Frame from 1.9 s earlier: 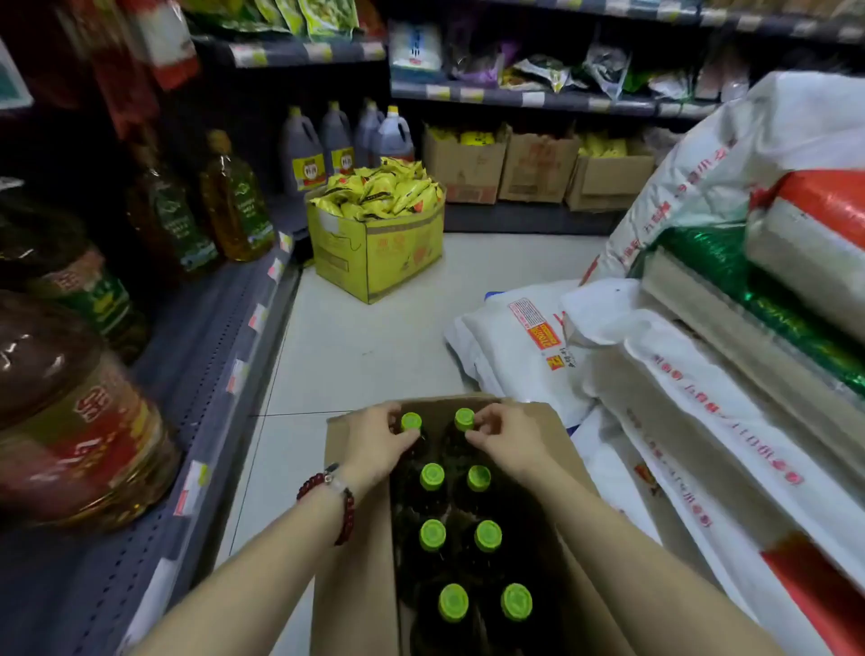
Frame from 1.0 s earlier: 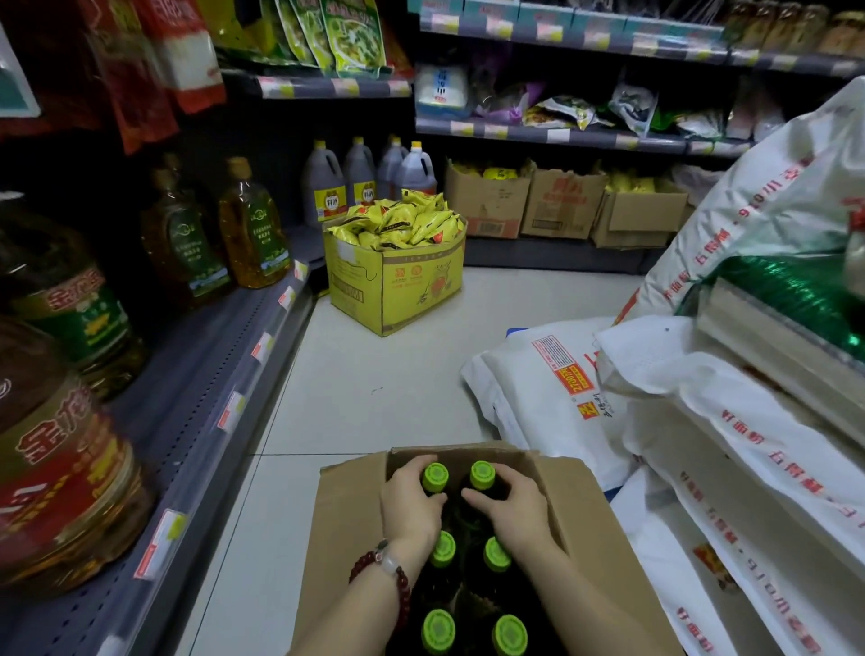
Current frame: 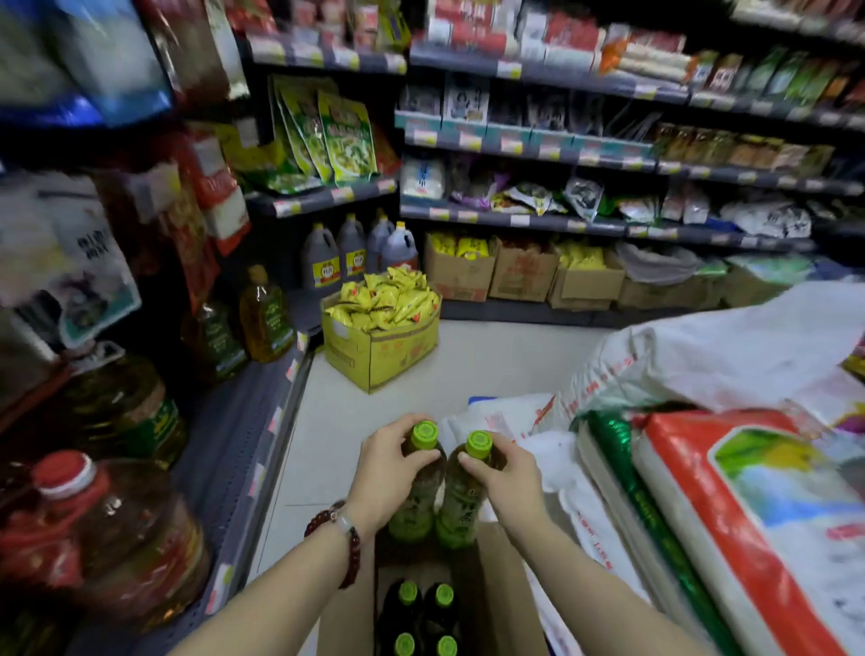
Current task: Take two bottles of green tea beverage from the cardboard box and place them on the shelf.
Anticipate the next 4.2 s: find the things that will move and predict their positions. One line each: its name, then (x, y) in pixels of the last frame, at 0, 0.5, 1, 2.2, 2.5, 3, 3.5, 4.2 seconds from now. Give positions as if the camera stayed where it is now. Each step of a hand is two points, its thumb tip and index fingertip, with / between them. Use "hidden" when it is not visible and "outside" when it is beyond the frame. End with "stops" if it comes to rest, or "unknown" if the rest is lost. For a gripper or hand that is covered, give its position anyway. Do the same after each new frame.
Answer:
left hand: (436, 453)/(439, 425) outside unknown
right hand: (460, 459)/(465, 454) outside unknown

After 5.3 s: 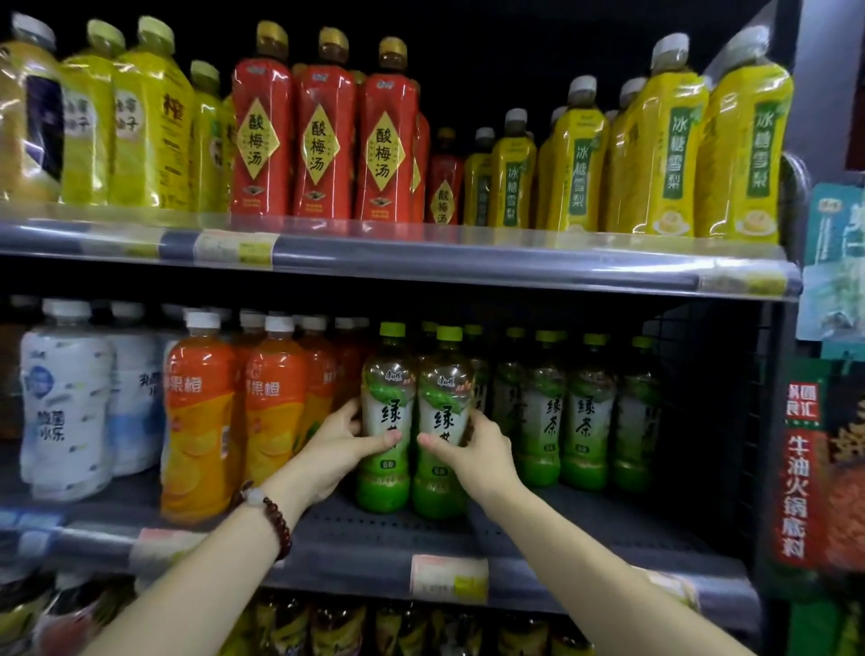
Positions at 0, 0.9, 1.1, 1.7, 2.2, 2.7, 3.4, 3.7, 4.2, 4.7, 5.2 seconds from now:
green tea bottle: (387, 419) (365, 417) stops
green tea bottle: (443, 423) (421, 421) stops
left hand: (403, 439)/(388, 398) (372, 438)/(350, 407) (351, 465)/(339, 444) (644, 513)/(627, 486) outside outside outside outside outside outside outside
right hand: (418, 435)/(440, 415) (404, 455)/(429, 424) (425, 467)/(445, 426) (704, 558)/(693, 527) outside outside outside outside outside outside outside

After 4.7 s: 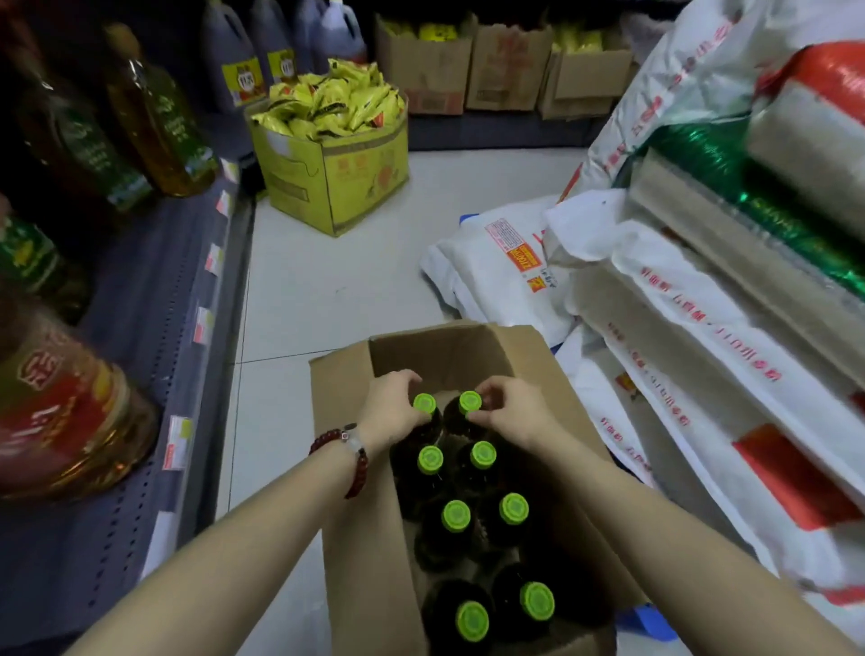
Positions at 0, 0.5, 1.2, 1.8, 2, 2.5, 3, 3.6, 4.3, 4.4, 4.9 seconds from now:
green tea bottle: (422, 423) (423, 403) (428, 393) hidden hidden hidden hidden hidden hidden hidden hidden
green tea bottle: (465, 421) (464, 403) (477, 393) hidden hidden hidden hidden hidden hidden hidden hidden
left hand: (429, 415)/(418, 381) (436, 385)/(419, 367) (453, 366)/(445, 346) unknown
right hand: (466, 417)/(476, 400) (455, 386)/(463, 372) (461, 365)/(463, 352) unknown

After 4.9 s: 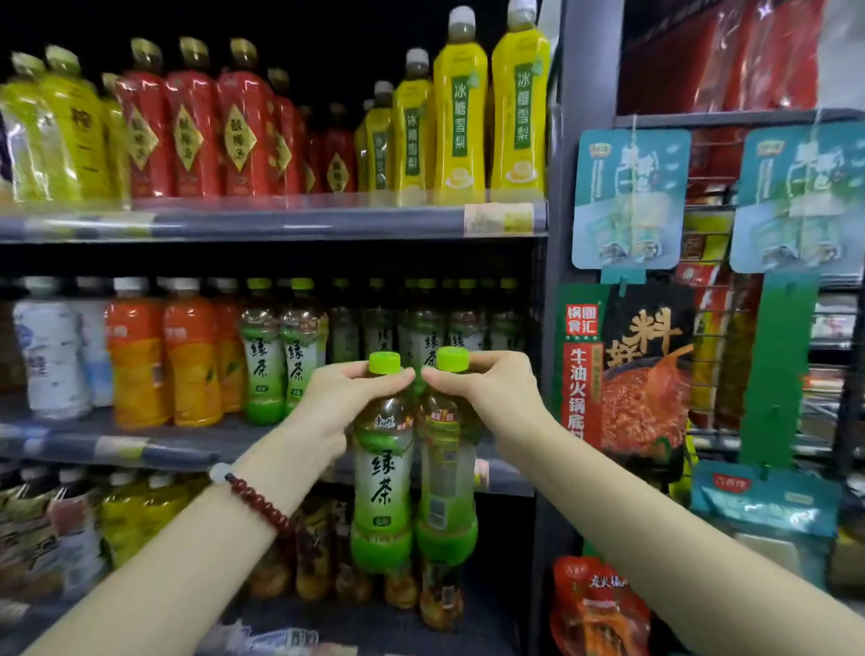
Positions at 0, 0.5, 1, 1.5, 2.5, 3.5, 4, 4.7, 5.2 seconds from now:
green tea bottle: (383, 464) (334, 399) (332, 370) (339, 359) (355, 359) (355, 355) (355, 350) (355, 350) hidden
green tea bottle: (447, 459) (390, 392) (373, 357) (376, 356) (395, 359) (398, 356) (399, 355) (399, 355) hidden
left hand: (420, 378)/(410, 373) (366, 315)/(359, 312) (355, 284)/(351, 289) (361, 278)/(357, 277) (370, 365)/(348, 349) (365, 378)/(341, 370) (383, 403)/(375, 388) (666, 559)/(647, 538) outside
right hand: (420, 375)/(430, 374) (365, 307)/(376, 311) (355, 279)/(370, 282) (362, 283)/(370, 284) (373, 378)/(412, 347) (388, 389)/(423, 358) (424, 405)/(432, 388) (704, 559)/(702, 545) outside

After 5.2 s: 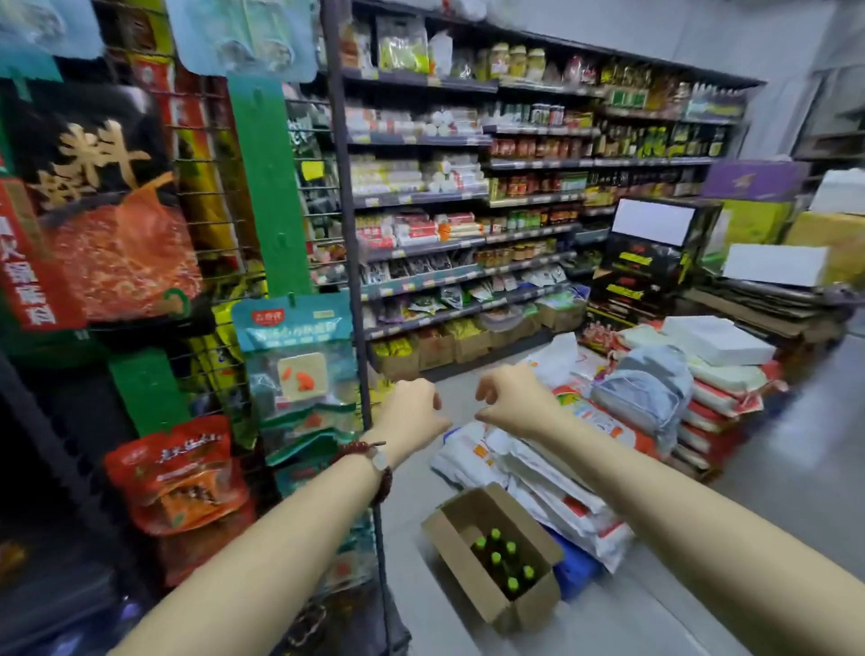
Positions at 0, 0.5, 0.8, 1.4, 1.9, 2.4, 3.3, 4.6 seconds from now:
green tea bottle: (481, 552) (481, 552) (481, 552) (481, 552) (481, 552) (484, 547) (480, 539) (474, 326)
green tea bottle: (495, 542) (495, 542) (495, 542) (495, 542) (495, 542) (496, 541) (496, 535) (500, 314)
left hand: (447, 415)/(438, 409) (502, 368)/(494, 364) (501, 353)/(492, 350) (504, 448)/(495, 450) (486, 524)/(478, 523) (479, 543)/(477, 538) (486, 528)/(475, 524) (485, 281)/(449, 288)
right hand: (476, 408)/(477, 398) (521, 367)/(519, 362) (518, 357)/(515, 354) (524, 442)/(521, 441) (505, 517)/(503, 514) (496, 540)/(498, 533) (486, 530)/(486, 527) (481, 277)/(478, 281)

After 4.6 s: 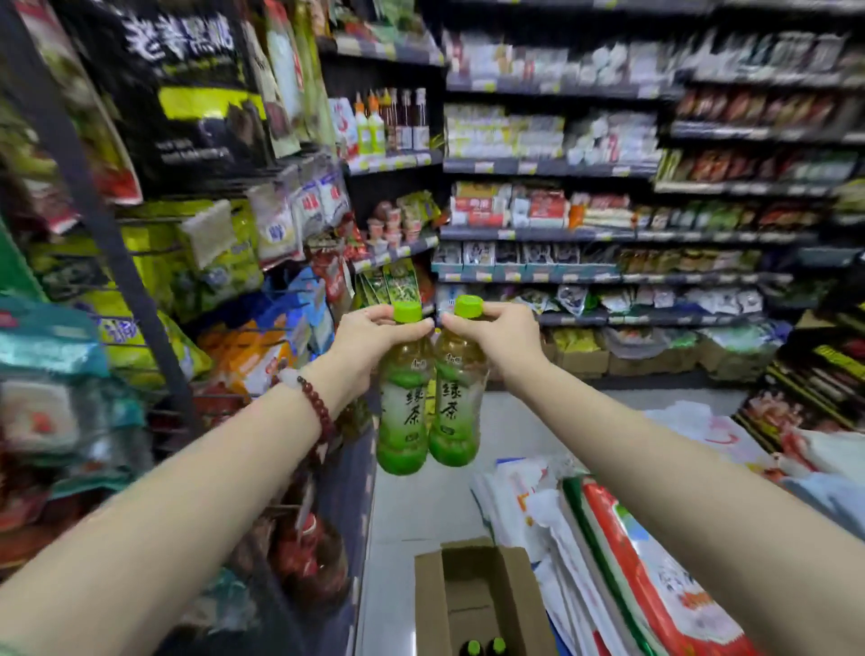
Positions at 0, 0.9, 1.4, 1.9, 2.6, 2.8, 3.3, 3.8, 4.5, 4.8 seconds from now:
green tea bottle: (404, 391) outside outside outside outside hidden outside outside outside outside
green tea bottle: (458, 384) (91, 518) outside outside outside outside outside outside outside outside
left hand: (438, 325)/(406, 315) outside outside outside outside unknown
right hand: (436, 315)/(449, 317) outside/(118, 396) outside outside outside unknown

